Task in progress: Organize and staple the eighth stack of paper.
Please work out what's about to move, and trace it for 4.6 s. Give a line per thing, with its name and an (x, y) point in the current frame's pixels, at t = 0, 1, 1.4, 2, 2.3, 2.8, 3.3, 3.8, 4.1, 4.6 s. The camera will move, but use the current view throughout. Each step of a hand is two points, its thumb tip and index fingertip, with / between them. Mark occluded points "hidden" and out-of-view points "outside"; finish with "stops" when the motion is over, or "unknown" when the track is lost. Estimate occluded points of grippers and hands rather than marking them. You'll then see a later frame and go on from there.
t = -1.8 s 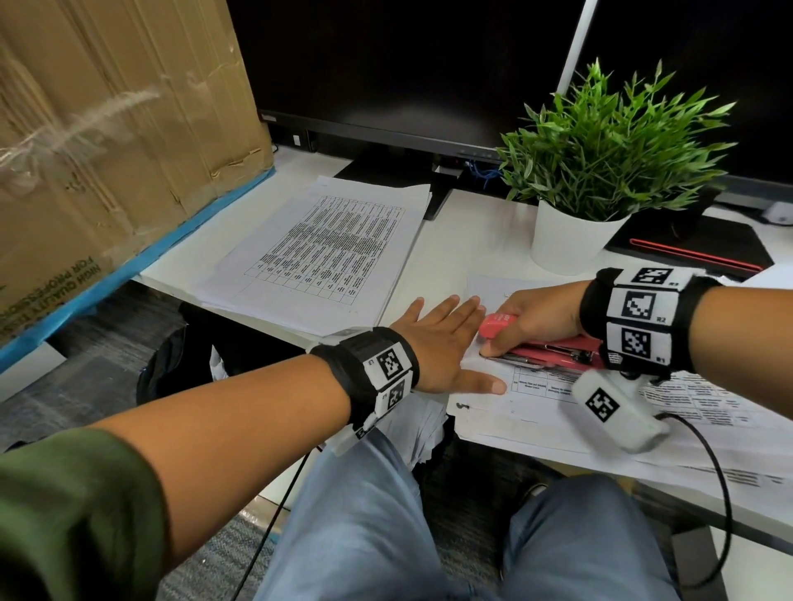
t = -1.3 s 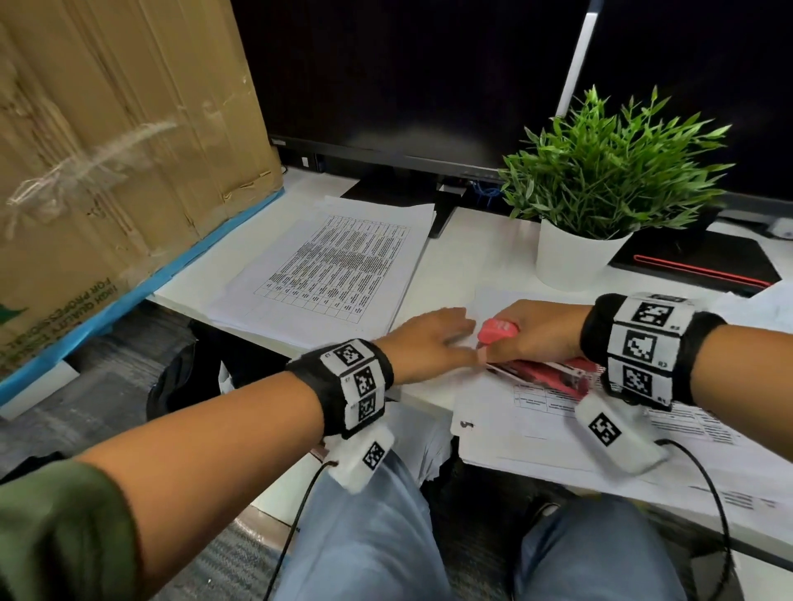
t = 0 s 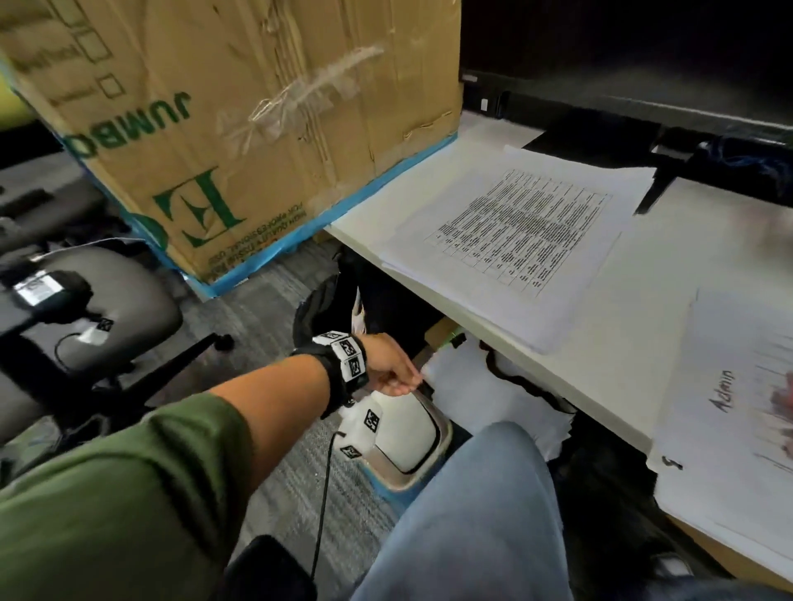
pink stapler: hidden hidden hidden hidden outside (777, 345) (752, 331) (716, 322) (716, 326) (782, 345)
white swing lid of a small trash bin: (399, 430) hidden hidden (416, 430) stops

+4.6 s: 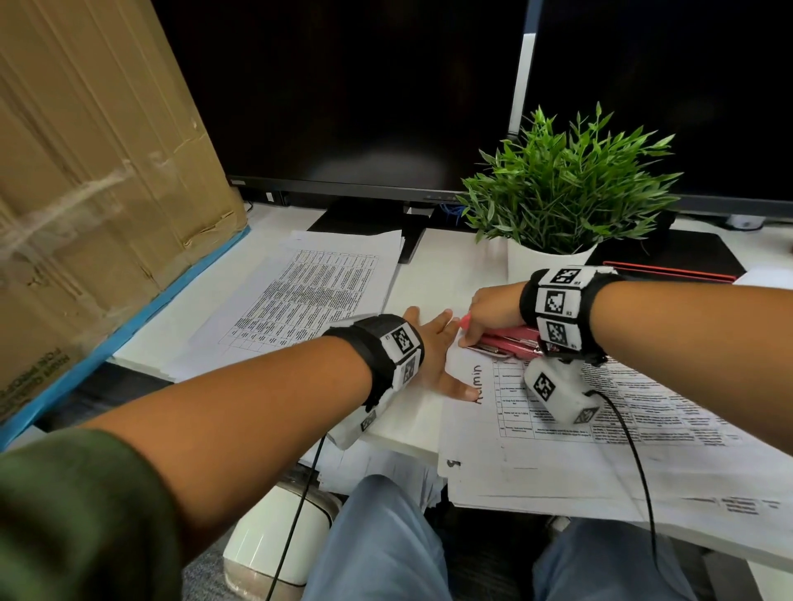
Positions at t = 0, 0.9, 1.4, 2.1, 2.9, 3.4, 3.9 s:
pink stapler: (502, 340) (505, 344) (508, 344) (512, 330) (438, 337) hidden hidden
left hand: (477, 396)/(462, 316) (481, 371)/(462, 319) (477, 370)/(459, 317) (475, 371)/(455, 320) (408, 353)/(416, 350) unknown
right hand: (459, 345)/(478, 340) (459, 344)/(471, 334) (460, 342)/(473, 335) (461, 324)/(472, 310) (410, 352)/(412, 317) unknown

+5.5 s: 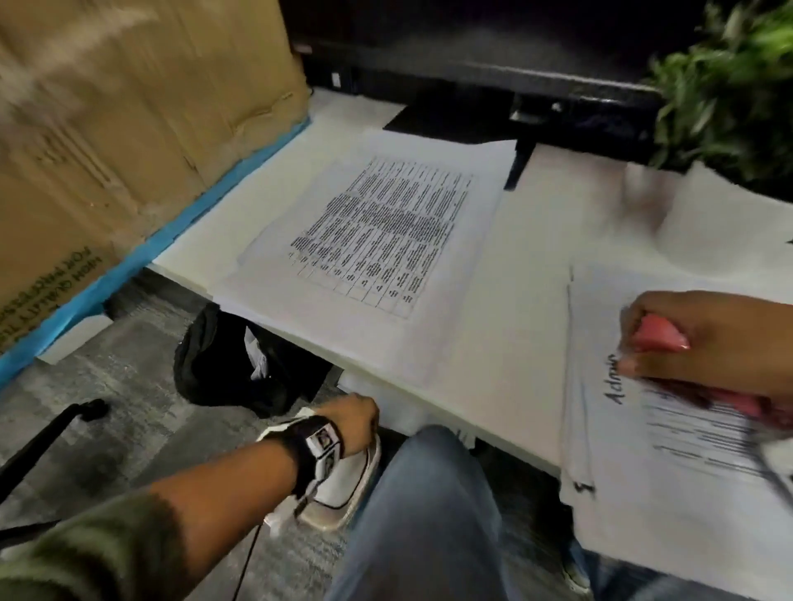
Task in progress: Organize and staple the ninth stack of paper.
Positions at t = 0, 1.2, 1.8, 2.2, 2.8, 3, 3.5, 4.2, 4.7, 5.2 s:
paper stack labeled Admin: (694, 434) (616, 382) (592, 414) (600, 231) (715, 221) (733, 186) (780, 303) (679, 308) (672, 288) (655, 376)

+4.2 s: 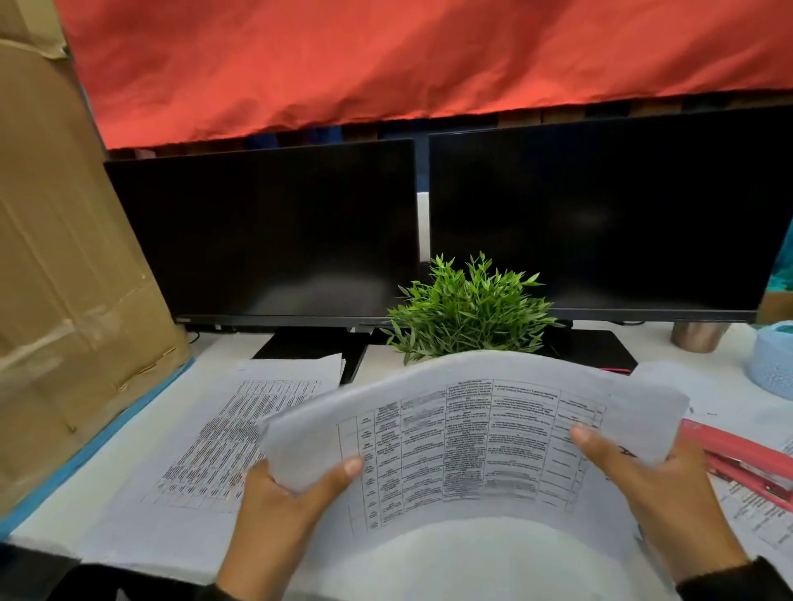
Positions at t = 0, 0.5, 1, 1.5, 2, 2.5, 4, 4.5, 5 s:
pink stapler: (741, 459) (741, 459) (724, 462) (713, 465) (596, 318) (452, 369) hidden hidden hidden
paper stack labeled Admin: (471, 446) (464, 437) (485, 529) (452, 565) (478, 570) (444, 542) hidden (264, 403) (264, 403)
left hand: (381, 465)/(346, 424) (342, 431)/(280, 376) (425, 442)/(426, 463) (379, 485)/(402, 500) (406, 491)/(432, 500) (418, 498)/(442, 511) unknown
right hand: (572, 436)/(574, 417) (570, 370)/(564, 378) (494, 392)/(493, 389) (667, 448)/(721, 452) (590, 288)/(583, 277) (458, 317)/(443, 329) unknown

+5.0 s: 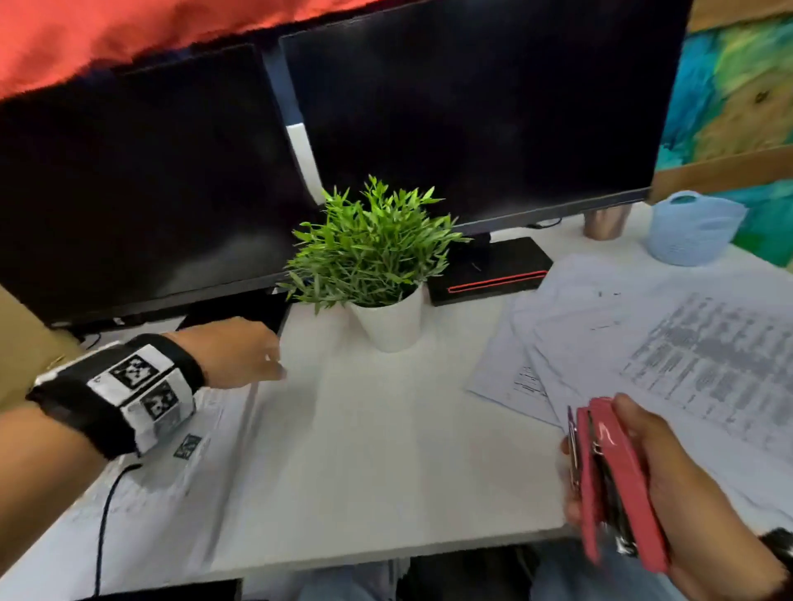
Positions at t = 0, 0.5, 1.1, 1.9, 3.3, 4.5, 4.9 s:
pink stapler: hidden outside outside outside (379, 416) (366, 428) (351, 450)
paper stack with printed tables: (719, 366) (719, 366) (741, 375) (652, 354) (485, 491) stops

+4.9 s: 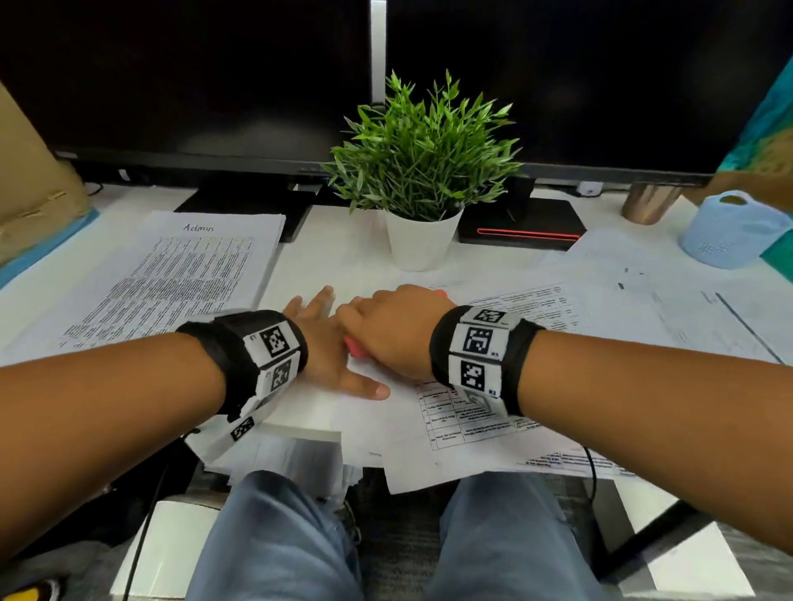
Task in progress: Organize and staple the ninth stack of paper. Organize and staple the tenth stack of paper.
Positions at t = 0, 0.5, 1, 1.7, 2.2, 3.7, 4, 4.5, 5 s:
pink stapler: (359, 346) (366, 336) (409, 336) (417, 299) (386, 265) hidden hidden hidden hidden
white swing lid of a small trash bin: (167, 549) (167, 549) (167, 549) (167, 549) (167, 549) hidden hidden hidden (185, 564)
left hand: (388, 393)/(365, 347) (392, 395)/(374, 326) (388, 393)/(376, 307) (373, 321)/(351, 312) (326, 282)/(348, 282) unknown
right hand: (355, 346)/(352, 325) (363, 341)/(364, 317) (360, 344)/(387, 339) (363, 292)/(387, 291) (322, 270)/(354, 250) unknown

